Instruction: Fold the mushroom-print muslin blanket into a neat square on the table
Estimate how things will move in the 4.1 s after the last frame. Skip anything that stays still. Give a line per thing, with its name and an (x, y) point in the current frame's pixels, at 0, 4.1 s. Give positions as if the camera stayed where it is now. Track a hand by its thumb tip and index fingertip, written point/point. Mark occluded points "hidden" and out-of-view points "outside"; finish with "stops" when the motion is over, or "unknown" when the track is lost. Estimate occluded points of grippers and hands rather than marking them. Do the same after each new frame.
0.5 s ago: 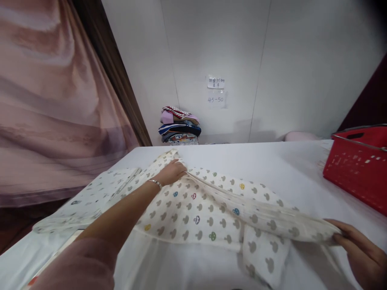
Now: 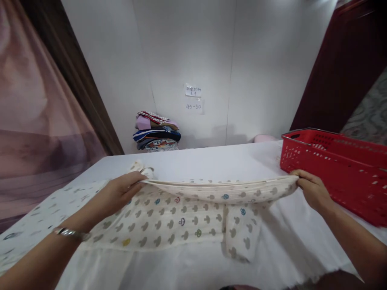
left hand: (146, 184)/(148, 184) (150, 225)/(145, 223)

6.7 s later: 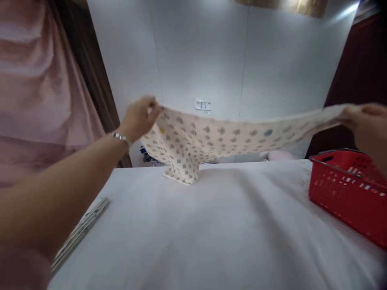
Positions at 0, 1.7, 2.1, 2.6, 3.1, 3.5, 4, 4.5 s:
mushroom-print muslin blanket: (224, 139) (220, 218) (224, 221) (229, 225) (226, 225) (226, 233) (211, 219) (205, 220)
right hand: (345, 121)/(344, 124) (296, 199)/(299, 205) unknown

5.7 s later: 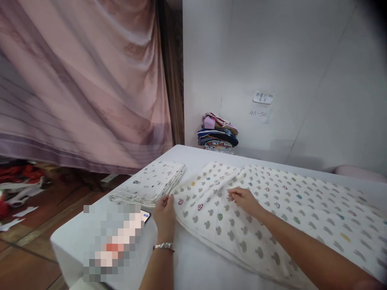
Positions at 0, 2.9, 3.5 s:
mushroom-print muslin blanket: (278, 211) (215, 198) (230, 185)
left hand: (173, 194)/(173, 194) (154, 197)/(155, 199) (157, 197)/(154, 197)
right hand: (232, 193)/(227, 195) (199, 144)/(200, 144) (194, 177)/(191, 175)

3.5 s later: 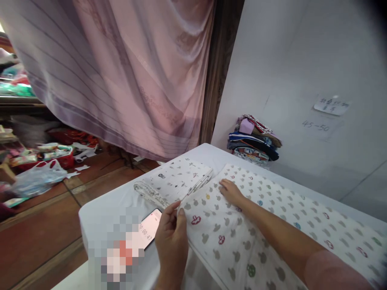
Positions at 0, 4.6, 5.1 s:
mushroom-print muslin blanket: (281, 222) outside outside
left hand: (183, 209)/(179, 204) (192, 247)/(181, 231) outside

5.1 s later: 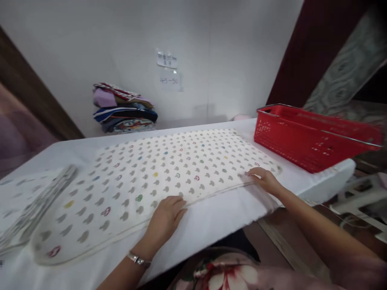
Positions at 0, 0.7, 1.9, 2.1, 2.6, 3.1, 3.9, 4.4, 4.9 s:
mushroom-print muslin blanket: (166, 169) (166, 167) (168, 162) (169, 162) (169, 162) (169, 162) (165, 163) (192, 168) (191, 166)
left hand: (185, 208)/(187, 204) (218, 188)/(216, 193) (218, 193)/(218, 197) (219, 193)/(220, 194) (220, 192)/(219, 197) (220, 193)/(219, 199) (222, 195)/(220, 198) (214, 202)/(211, 203) (152, 222)/(153, 220)
right hand: (251, 176)/(247, 176) (249, 179)/(245, 180) (250, 184)/(245, 184) (263, 174)/(259, 176) (268, 175)/(265, 178) (273, 176)/(268, 177) (277, 176)/(270, 177) (216, 199)/(211, 201) (184, 210)/(182, 211)

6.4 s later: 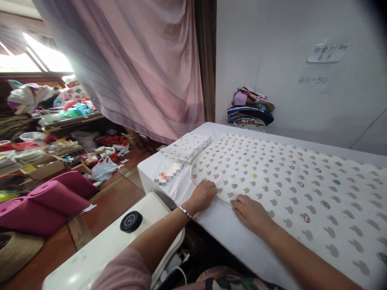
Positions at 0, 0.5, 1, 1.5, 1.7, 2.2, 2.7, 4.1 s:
mushroom-print muslin blanket: (293, 179) (287, 177) (284, 175) (285, 174) (285, 176) (285, 175) (284, 174) (288, 177)
left hand: (213, 194)/(217, 195) (208, 194)/(212, 192) (203, 195)/(208, 194) (191, 172)/(187, 173) (192, 170)/(189, 176) (189, 173)/(188, 176) (192, 172)/(192, 175) (183, 168)/(184, 170)
right hand: (236, 207)/(234, 210) (230, 206)/(227, 206) (229, 206)/(225, 207) (228, 205)/(226, 209) (228, 206)/(227, 211) (229, 207)/(227, 211) (230, 208)/(226, 211) (230, 209)/(224, 208)

